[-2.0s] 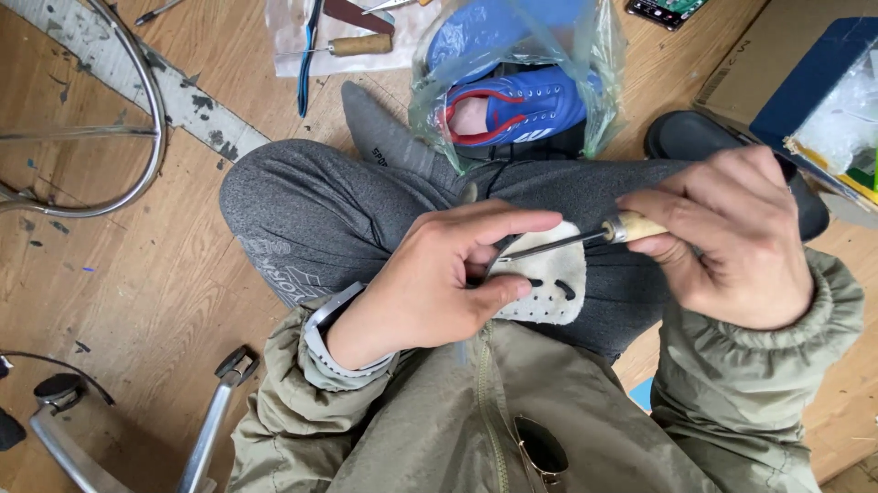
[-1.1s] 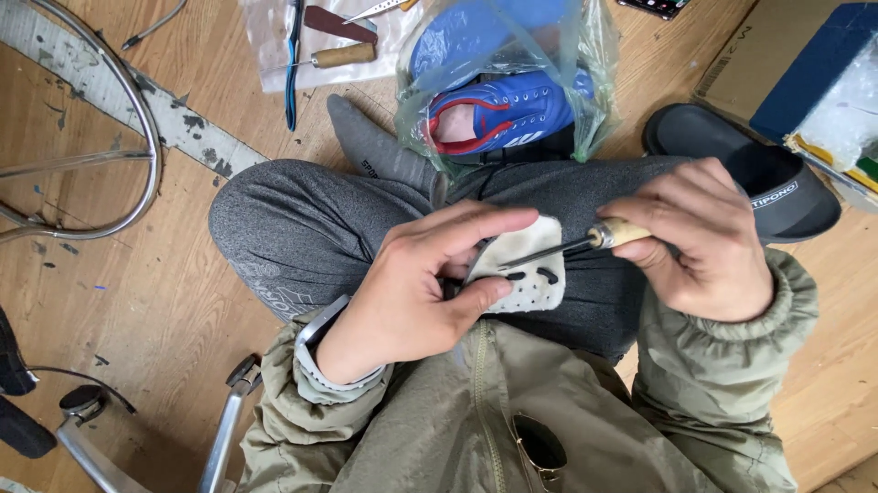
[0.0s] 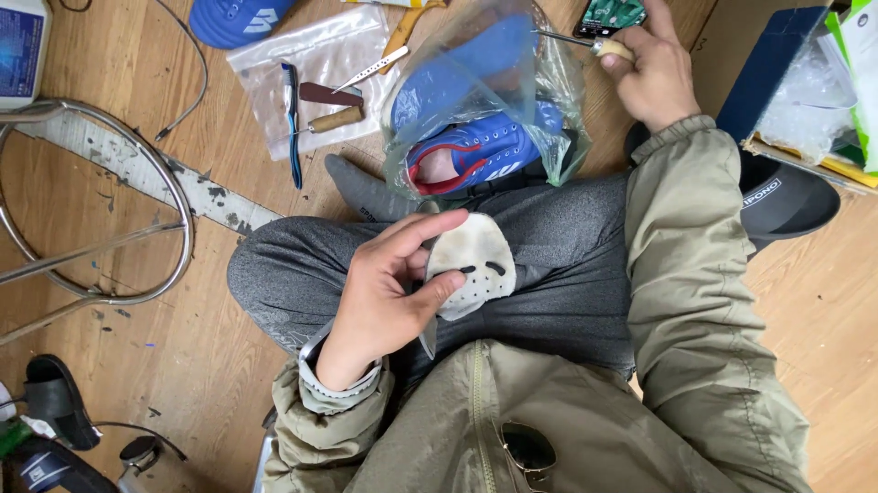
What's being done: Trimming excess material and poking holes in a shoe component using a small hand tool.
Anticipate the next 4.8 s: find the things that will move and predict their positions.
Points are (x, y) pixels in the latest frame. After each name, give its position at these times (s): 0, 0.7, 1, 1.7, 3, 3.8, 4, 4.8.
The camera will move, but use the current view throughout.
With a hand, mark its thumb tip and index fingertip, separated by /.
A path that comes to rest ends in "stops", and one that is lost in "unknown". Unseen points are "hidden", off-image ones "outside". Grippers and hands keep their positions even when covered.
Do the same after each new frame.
off-white perforated shoe tongue with black lace: (472, 263) (459, 261) (464, 267) (469, 277) (448, 254) stops
small metal file with pale wooden handle: (593, 45) (565, 213) (530, 245) (544, 234) (592, 103) (580, 74) (581, 64) (542, 205)
left hand: (456, 282)/(463, 220) (451, 271)/(448, 206) (456, 285)/(457, 219) (457, 298)/(464, 231) (438, 261)/(431, 199) (446, 270)/(449, 202) (439, 270)/(441, 205) (444, 267)/(440, 204)
right hand: (610, 61)/(611, 47) (567, 221)/(556, 200) (543, 250)/(535, 224) (551, 243)/(556, 216) (591, 121)/(587, 110) (600, 89)/(598, 73) (601, 77)/(598, 58) (548, 213)/(533, 199)

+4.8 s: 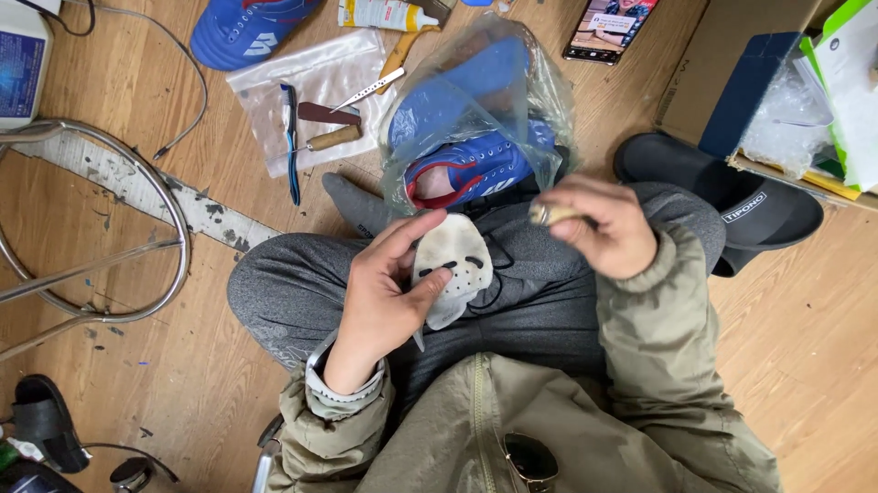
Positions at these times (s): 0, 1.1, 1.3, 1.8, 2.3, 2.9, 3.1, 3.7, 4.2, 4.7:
off-white perforated shoe tongue with black lace: (454, 267) (461, 270) (458, 267) (468, 272) (460, 268) (465, 272) (464, 270) (451, 274) (453, 281) (430, 268)
small metal file with pale wooden handle: (542, 214) (570, 87) (590, 109) (527, 246) (568, 227) (544, 231) (544, 246) (553, 247) (521, 249) (587, 166)
left hand: (446, 276)/(442, 214) (451, 284)/(452, 219) (450, 279)/(443, 217) (461, 281)/(458, 220) (449, 283)/(450, 214) (456, 287)/(454, 220) (456, 288)/(451, 220) (454, 272)/(448, 229) (465, 273)/(440, 222) (439, 264)/(409, 209)
right hand: (549, 222)/(534, 209) (585, 99)/(588, 87) (590, 130)/(585, 123) (543, 253)/(539, 228) (579, 243)/(585, 218) (554, 238)/(555, 218) (555, 262)/(557, 230) (564, 265)/(560, 243) (536, 259)/(536, 233) (597, 177)/(600, 165)

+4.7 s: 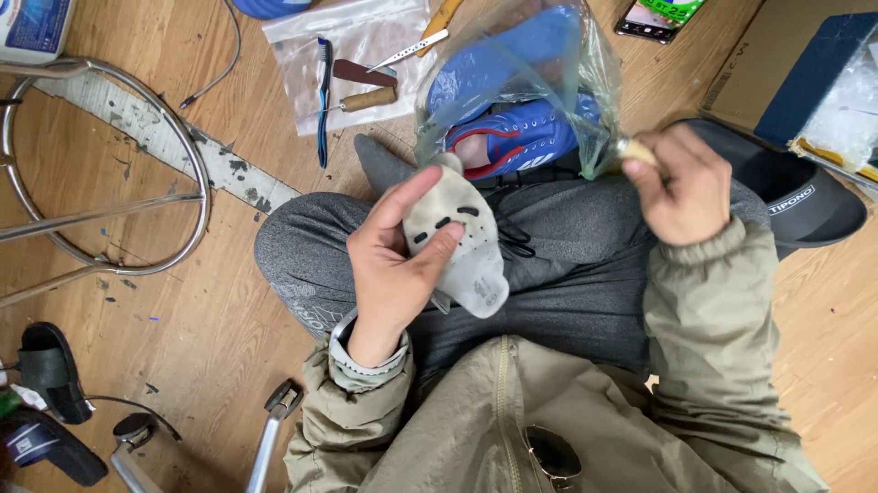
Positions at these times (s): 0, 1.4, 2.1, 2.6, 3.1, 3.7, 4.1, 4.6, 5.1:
off-white perforated shoe tongue with black lace: (456, 236) (482, 254) (487, 345) (502, 312) (488, 288) (473, 271) (464, 260) (487, 237) (448, 183)
small metal file with pale wooden handle: (617, 144) (599, 96) (580, 114) (598, 124) (538, 282) (561, 230) (562, 219) (535, 210) (601, 93)
left hand: (464, 233)/(438, 172) (496, 253)/(471, 192) (484, 343)/(462, 288) (491, 317)/(467, 255) (496, 298)/(468, 228) (478, 280)/(458, 210) (475, 274)/(455, 201) (486, 258)/(489, 182) (441, 179)/(432, 99)
right hand: (628, 157)/(631, 144) (607, 113)/(610, 109) (593, 129)/(598, 124) (605, 146)/(606, 138) (556, 296)/(547, 262) (576, 242)/(570, 214) (576, 233)/(569, 203) (552, 221)/(552, 192) (601, 98)/(605, 86)

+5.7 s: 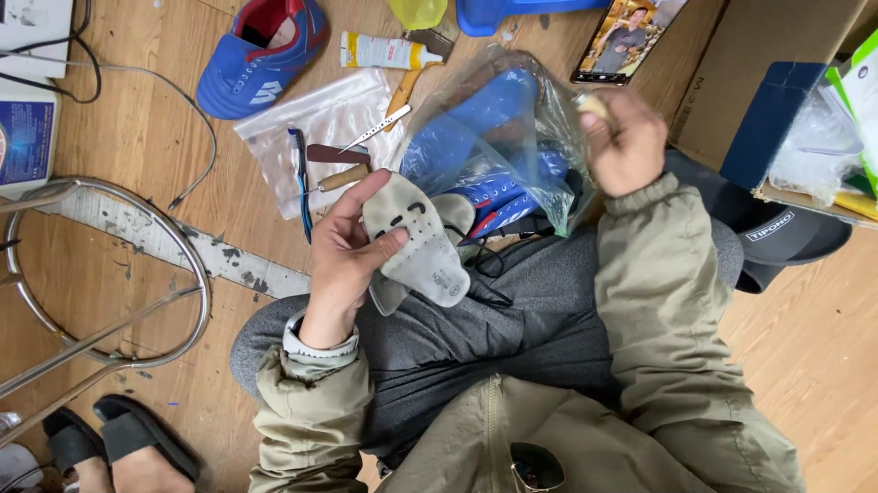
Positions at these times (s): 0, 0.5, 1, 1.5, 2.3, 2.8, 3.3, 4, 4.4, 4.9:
off-white perforated shoe tongue with black lace: (416, 237) (439, 238) (442, 238) (438, 238) (444, 240) (443, 244) (444, 241) (436, 242) (437, 245) (437, 249)
small metal file with pale wooden handle: (584, 104) (486, 199) (513, 181) (505, 187) (492, 192) (514, 175) (518, 184) (516, 198) (501, 199) (519, 196)
left hand: (408, 240)/(387, 175) (439, 238)/(418, 179) (438, 235)/(416, 177) (437, 237)/(414, 181) (443, 250)/(420, 190) (444, 248)/(422, 188) (445, 244)/(425, 180) (438, 250)/(417, 206) (441, 257)/(422, 203) (440, 261)/(423, 206)
right hand: (586, 110)/(588, 97) (502, 203)/(488, 181) (526, 188)/(512, 167) (517, 195)/(503, 173) (505, 196)/(494, 176) (529, 185)/(516, 165) (530, 192)/(517, 172) (535, 207)/(523, 178) (528, 208)/(509, 183) (542, 205)/(526, 175)

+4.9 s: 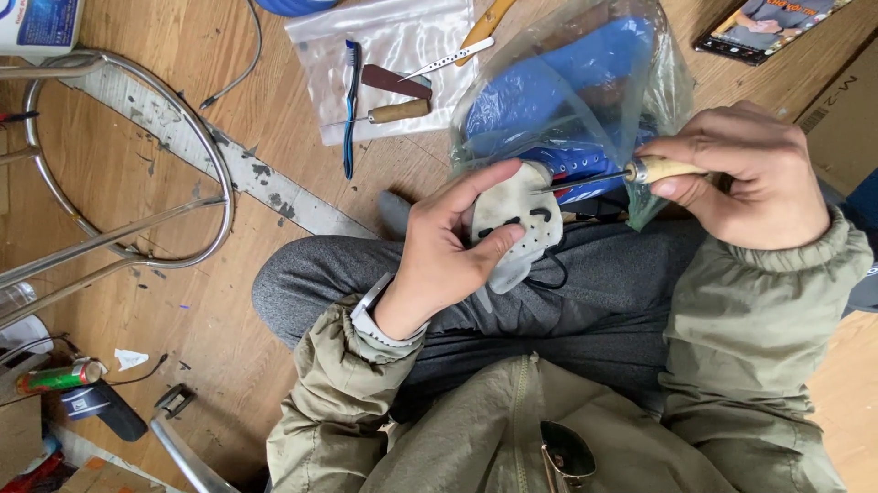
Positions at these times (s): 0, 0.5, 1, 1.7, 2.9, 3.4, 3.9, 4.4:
off-white perforated shoe tongue with black lace: (519, 222) (524, 227) (521, 225) (525, 219) (522, 201) (527, 190) (531, 187) (519, 180)
small metal file with pale wooden handle: (624, 173) (602, 174) (627, 155) (599, 172) (597, 161) (531, 249) (522, 230) (517, 251)
left hand: (516, 234)/(517, 168) (521, 242)/(524, 172) (518, 237)/(511, 165) (523, 236)/(512, 162) (494, 217)/(469, 166) (491, 214)/(467, 169) (490, 220)/(473, 182) (476, 211)/(462, 177)
right hand: (650, 190)/(645, 151) (622, 191)/(617, 155) (638, 176)/(633, 143) (620, 181)/(606, 153) (610, 187)/(604, 147) (533, 290)/(551, 252) (518, 270)/(536, 243) (516, 291)/(531, 268)

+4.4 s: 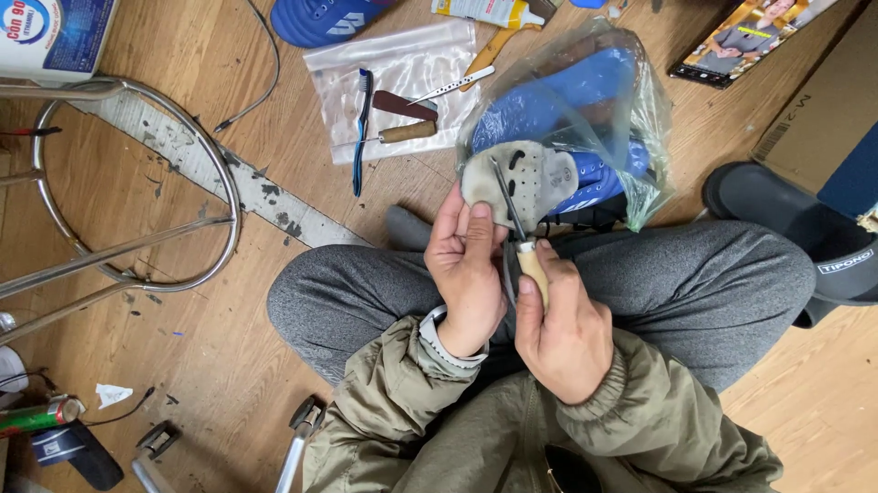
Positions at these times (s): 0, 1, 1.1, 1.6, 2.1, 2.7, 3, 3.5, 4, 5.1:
small metal file with pale wooden handle: (523, 240) (526, 225) (521, 216) (529, 212) (560, 233) (543, 225) (535, 223) (541, 244) (550, 252) (578, 268)
left hand: (480, 211)/(465, 183) (489, 209)/(471, 179) (483, 209)/(468, 182) (482, 196)/(481, 175) (497, 204)/(497, 187) (488, 202)/(494, 158) (495, 206)/(501, 164) (479, 198)/(480, 152) (484, 198)/(485, 149) (479, 221)/(493, 155)
right hand: (524, 276)/(537, 255) (523, 257)/(536, 237) (522, 252)/(532, 228) (536, 244)/(540, 218) (568, 272)/(572, 239) (555, 261)/(559, 228) (546, 255)/(550, 223) (554, 274)/(553, 244) (559, 284)/(562, 255) (594, 295)/(594, 271)

